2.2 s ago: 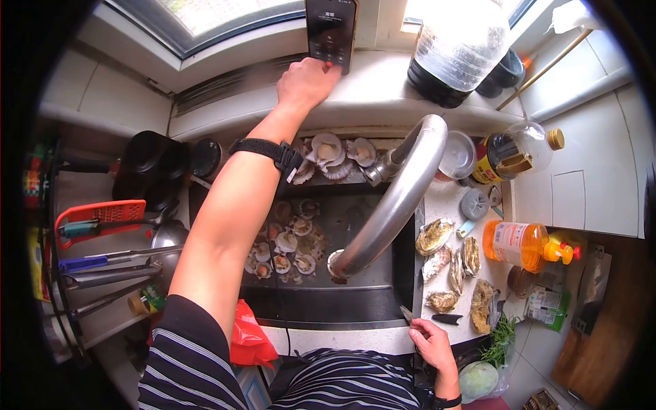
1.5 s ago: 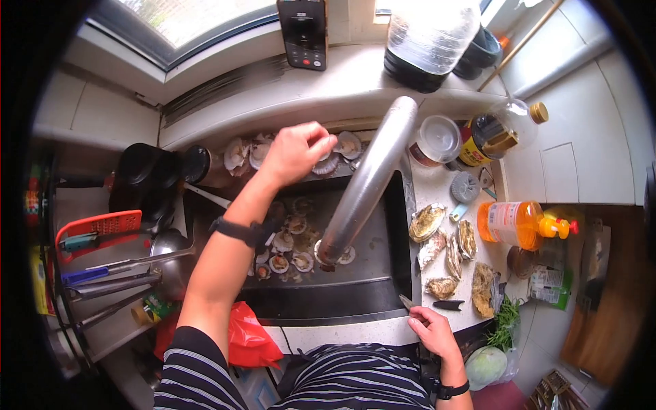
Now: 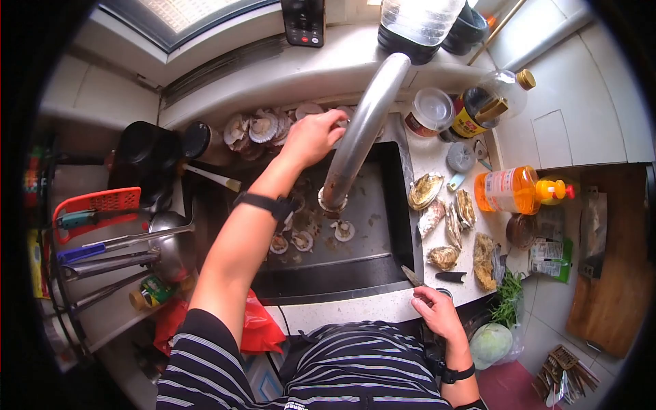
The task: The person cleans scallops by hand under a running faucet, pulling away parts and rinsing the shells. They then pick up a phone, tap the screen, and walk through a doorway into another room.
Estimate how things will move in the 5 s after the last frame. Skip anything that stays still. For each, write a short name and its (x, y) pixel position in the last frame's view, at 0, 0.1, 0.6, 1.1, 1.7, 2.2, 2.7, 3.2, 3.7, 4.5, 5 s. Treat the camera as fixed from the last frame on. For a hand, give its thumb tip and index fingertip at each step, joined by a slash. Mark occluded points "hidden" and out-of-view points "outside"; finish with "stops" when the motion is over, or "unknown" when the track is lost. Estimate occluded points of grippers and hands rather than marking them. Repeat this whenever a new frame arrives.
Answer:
scallop on the half shell: (343, 231) (343, 231) (343, 231) (343, 231) (331, 215) (283, 212) (288, 217) (314, 229) (315, 211) (325, 203) (326, 204)
left hand: (341, 132)/(342, 128) (331, 161)/(329, 155) (337, 223)/(339, 216) (335, 229)/(337, 226) (323, 213)/(320, 208) (271, 207)/(276, 198) (277, 217)/(286, 208) (304, 221)/(309, 210) (309, 198)/(312, 195) (326, 192)/(329, 186) (328, 195)/(330, 187)
right hand: (415, 302)/(417, 292) (415, 304)/(418, 294) (419, 305)/(422, 297) (412, 307)/(417, 298) (391, 303)/(396, 291) (385, 302)/(387, 288) (356, 255)/(355, 243) (358, 208)/(358, 197) (346, 133)/(354, 117) (344, 132)/(344, 127) (344, 134)/(344, 130)

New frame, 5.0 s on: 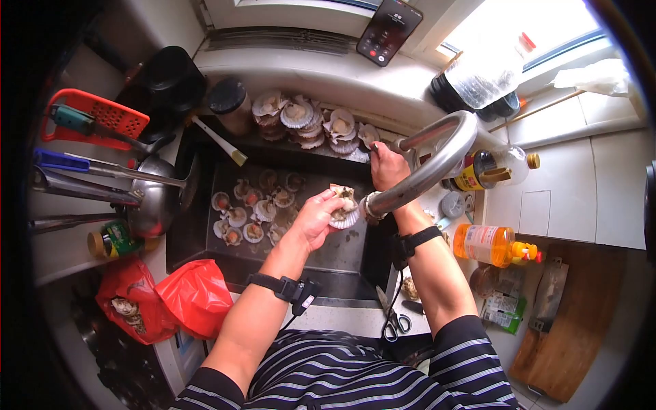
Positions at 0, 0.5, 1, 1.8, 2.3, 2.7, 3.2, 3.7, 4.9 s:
scallop on the half shell: (342, 208) (342, 213) (345, 211) (342, 224) (340, 224) (341, 224) (338, 227) (343, 221) (337, 213)
left hand: (347, 201)/(350, 193) (347, 205)/(351, 198) (347, 208)/(351, 199) (348, 214)/(354, 206) (344, 214)/(349, 211) (343, 216)/(348, 208) (337, 222)/(345, 210) (344, 214)/(351, 205) (337, 209)/(336, 196)
right hand: (375, 151)/(376, 147) (375, 153)/(376, 149) (353, 203)/(353, 195) (344, 210)/(339, 204) (343, 207)/(338, 210) (350, 207)/(341, 208) (344, 211)/(339, 209) (355, 201)/(345, 201) (345, 215)/(348, 210)

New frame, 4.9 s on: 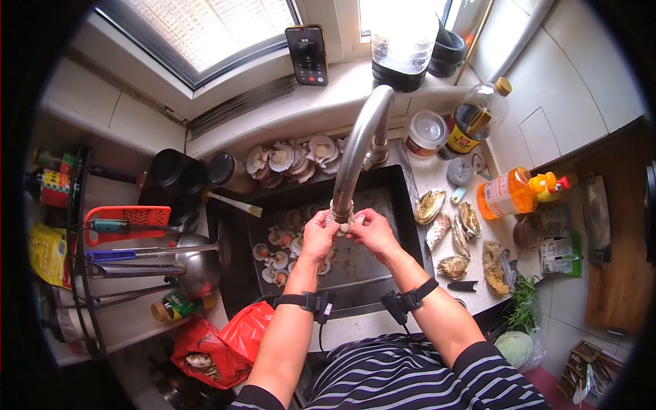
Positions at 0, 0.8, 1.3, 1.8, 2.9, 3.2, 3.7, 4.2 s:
scallop on the half shell: (342, 225) (342, 222) (342, 217) (347, 207) (340, 215) (340, 215) (341, 209) (339, 207)
left hand: (341, 222)/(338, 212) (345, 222)/(336, 221) (344, 218)/(346, 222) (340, 209)/(342, 209) (337, 215)/(341, 212) (339, 218)/(341, 213) (334, 221)/(321, 203) (337, 220)/(335, 212)

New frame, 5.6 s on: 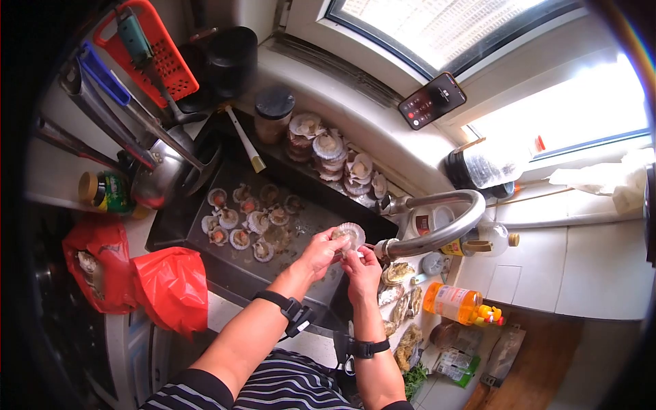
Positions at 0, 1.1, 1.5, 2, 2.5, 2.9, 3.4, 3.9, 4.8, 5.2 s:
left hand: (347, 237)/(351, 232) (344, 219)/(348, 225) (339, 230)/(343, 227) (349, 236)/(343, 222) (349, 241)/(349, 242) (342, 228)/(343, 232) (341, 236)/(348, 236) (344, 248)/(346, 237) stops
right hand: (350, 250)/(356, 247) (358, 253)/(365, 252) (364, 250)/(368, 248) (360, 251)/(364, 247) (360, 254)/(365, 250) (362, 250)/(366, 247) (352, 243)/(356, 237) (354, 243)/(352, 240) (360, 246)/(355, 241) (353, 246)/(353, 241)

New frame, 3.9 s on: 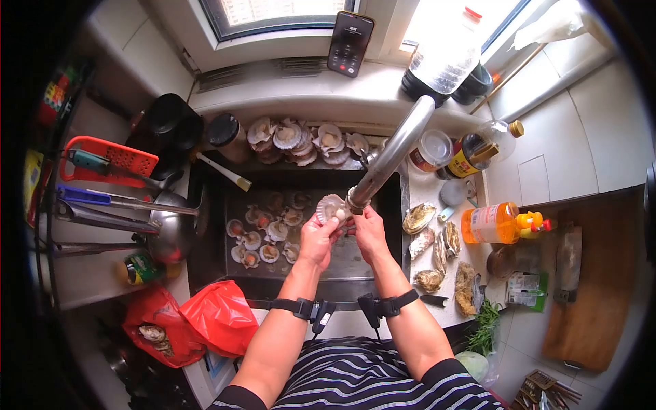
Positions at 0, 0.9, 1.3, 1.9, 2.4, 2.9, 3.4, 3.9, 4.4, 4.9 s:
scallop on the half shell: (331, 210) (330, 210) (329, 211) (333, 213) (331, 213) (333, 215) (331, 213) (341, 210) stops
left hand: (338, 217)/(337, 207) (337, 217)/(334, 205) (336, 218)/(334, 204) (339, 220)/(338, 206) (334, 220)/(334, 209) (336, 221)/(336, 209) (334, 219)/(334, 209) (343, 213)/(344, 204) (338, 199)/(344, 198) (344, 209)/(348, 198)
right hand: (348, 208)/(346, 207) (352, 209)/(348, 206) (347, 212)/(346, 207) (346, 212)/(343, 213) (347, 217)/(344, 221) (352, 220)/(351, 218) (361, 221)/(359, 213) (358, 210)/(355, 204) stops

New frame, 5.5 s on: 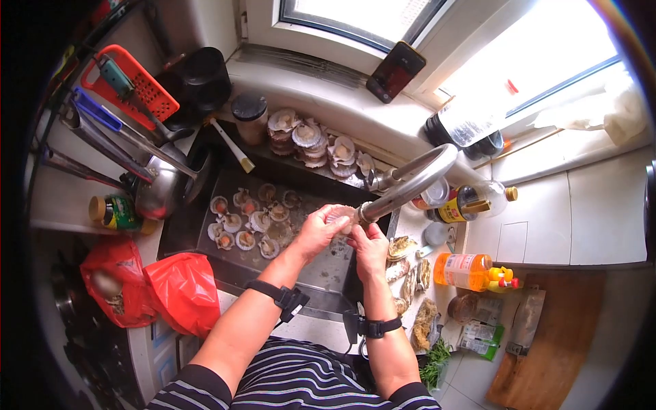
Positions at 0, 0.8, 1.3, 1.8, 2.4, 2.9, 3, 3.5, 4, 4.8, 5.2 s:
left hand: (346, 221)/(349, 209) (341, 224)/(347, 211) (341, 224)/(339, 204) (341, 228)/(346, 221) (341, 225)/(341, 216) (338, 225)/(341, 216) (340, 228)/(345, 220) (341, 227)/(341, 220) (330, 220)/(329, 216) (345, 218)/(347, 217) (347, 226)/(350, 213)

